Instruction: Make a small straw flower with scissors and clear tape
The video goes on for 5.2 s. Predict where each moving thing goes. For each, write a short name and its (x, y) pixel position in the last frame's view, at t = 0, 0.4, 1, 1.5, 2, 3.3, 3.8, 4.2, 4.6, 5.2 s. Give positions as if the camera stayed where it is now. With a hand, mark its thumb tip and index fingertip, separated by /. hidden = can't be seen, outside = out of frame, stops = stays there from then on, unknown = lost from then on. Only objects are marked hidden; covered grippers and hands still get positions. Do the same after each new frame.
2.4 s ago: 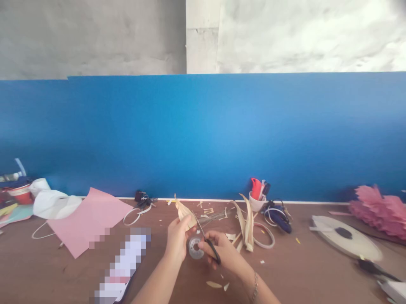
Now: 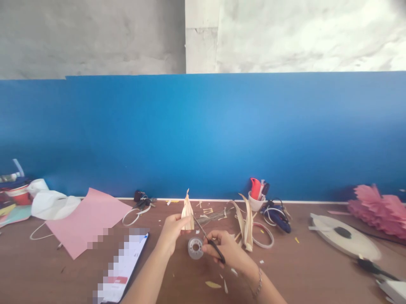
fan-shaped straw husk piece: (187, 213) (185, 211) (186, 211) (187, 211) (187, 211) (190, 214) (191, 216) (191, 216) (192, 219) (193, 220)

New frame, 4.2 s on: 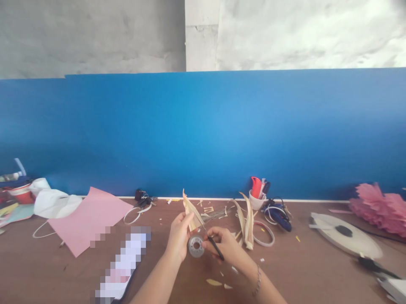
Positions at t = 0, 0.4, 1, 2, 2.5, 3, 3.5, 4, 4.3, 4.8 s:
black-handled scissors: (210, 238) (211, 238) (211, 239) (211, 242) (215, 242) (212, 264) (220, 217) (217, 238) stops
fan-shaped straw husk piece: (192, 215) (192, 217) (193, 218) (195, 221) (184, 215) (181, 215) (181, 211) (197, 211) (195, 211) (199, 212)
small roll of clear tape: (196, 246) (196, 246) (196, 246) (196, 246) (196, 246) (197, 247) (199, 236) stops
left hand: (195, 213)/(194, 215) (196, 216)/(196, 216) (197, 219)/(197, 218) (198, 222)/(198, 221) (189, 216)/(186, 216) (184, 214)/(181, 215) (185, 213)/(183, 211) (201, 215)/(200, 215) (200, 214)/(200, 214) (203, 218)/(203, 215)
right hand: (200, 244)/(206, 243) (200, 242)/(207, 242) (200, 242)/(206, 242) (199, 242)/(204, 243) (208, 254)/(213, 253) (211, 279)/(211, 256) (219, 218)/(223, 214) (209, 242)/(210, 243) (208, 246)/(210, 246) (208, 246)/(210, 246)

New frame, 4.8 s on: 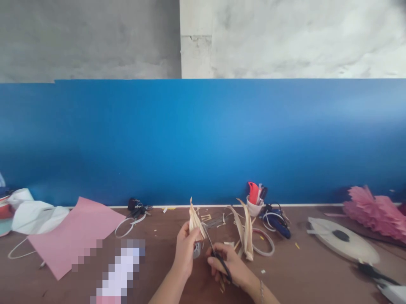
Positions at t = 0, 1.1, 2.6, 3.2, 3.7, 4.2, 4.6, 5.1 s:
black-handled scissors: (214, 252) (214, 253) (215, 252) (215, 253) (215, 252) (216, 252) (227, 248) (241, 258)
left hand: (201, 228)/(200, 224) (203, 232)/(201, 227) (204, 236)/(200, 221) (204, 236)/(202, 224) (205, 236)/(202, 225) (205, 236)/(202, 224) (204, 235)/(202, 228) (201, 230)/(200, 232)
right hand: (206, 259)/(208, 258) (205, 258)/(208, 258) (205, 257)/(207, 257) (206, 257)/(209, 258) (206, 257)/(209, 259) (207, 257)/(210, 259) (220, 253)/(224, 260) (232, 263)/(235, 263)

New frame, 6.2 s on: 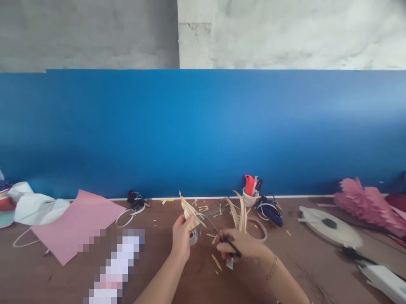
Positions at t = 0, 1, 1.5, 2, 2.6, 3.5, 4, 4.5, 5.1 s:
black-handled scissors: (222, 238) (212, 239) stops
right hand: (217, 248)/(218, 245) (204, 246)/(207, 247) (203, 245)/(206, 247) (203, 244)/(206, 247) (203, 244)/(205, 247) (202, 243)/(207, 246) stops

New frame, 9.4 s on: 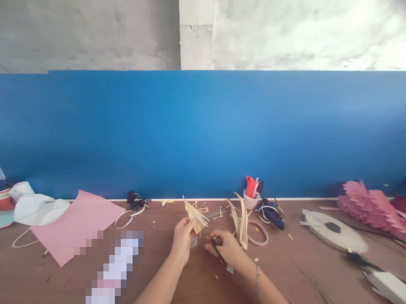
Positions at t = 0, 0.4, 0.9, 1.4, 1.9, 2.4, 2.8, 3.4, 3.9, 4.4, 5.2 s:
fan-shaped straw husk piece: (195, 216) (195, 216) (196, 219) (196, 221) (198, 222) (198, 223) (198, 222) (191, 219) (199, 223) stops
left hand: (198, 220)/(197, 221) (198, 220)/(197, 221) (200, 222)/(199, 222) (199, 219)/(200, 220) (200, 221)/(201, 221) (201, 221)/(201, 221) (199, 220)/(200, 219) (196, 219)/(194, 216) (203, 225)/(204, 221) (206, 228)/(203, 219) (203, 230)/(198, 218)

